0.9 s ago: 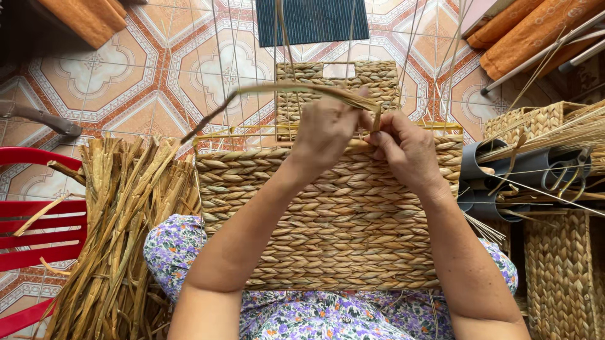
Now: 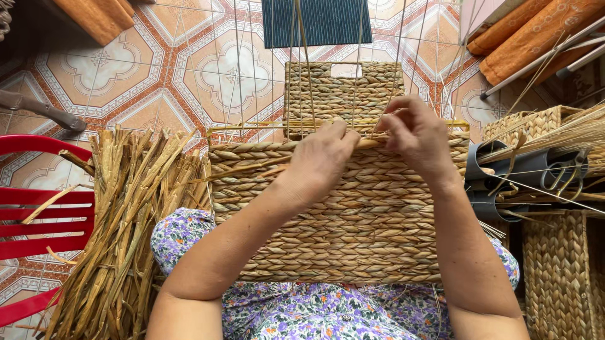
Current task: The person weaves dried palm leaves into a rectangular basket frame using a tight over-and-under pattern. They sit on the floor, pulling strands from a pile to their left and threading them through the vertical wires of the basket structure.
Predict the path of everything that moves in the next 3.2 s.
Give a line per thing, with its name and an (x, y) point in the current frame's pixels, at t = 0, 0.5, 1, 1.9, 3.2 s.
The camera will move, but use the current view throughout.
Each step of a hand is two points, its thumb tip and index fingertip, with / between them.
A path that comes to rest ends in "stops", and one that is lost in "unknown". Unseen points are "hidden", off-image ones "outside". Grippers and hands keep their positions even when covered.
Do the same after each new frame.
dried palm leaf strand: (269, 164) (255, 157) (263, 176) (241, 96) (286, 165)
left hand: (345, 153)/(351, 134) (358, 131)/(349, 126) (350, 138)/(352, 127) (328, 138)/(315, 130) (346, 139)/(344, 137)
right hand: (389, 114)/(387, 112) (365, 128)/(365, 123) (356, 137)/(355, 130) (343, 134)/(344, 123) (348, 122)/(339, 120)

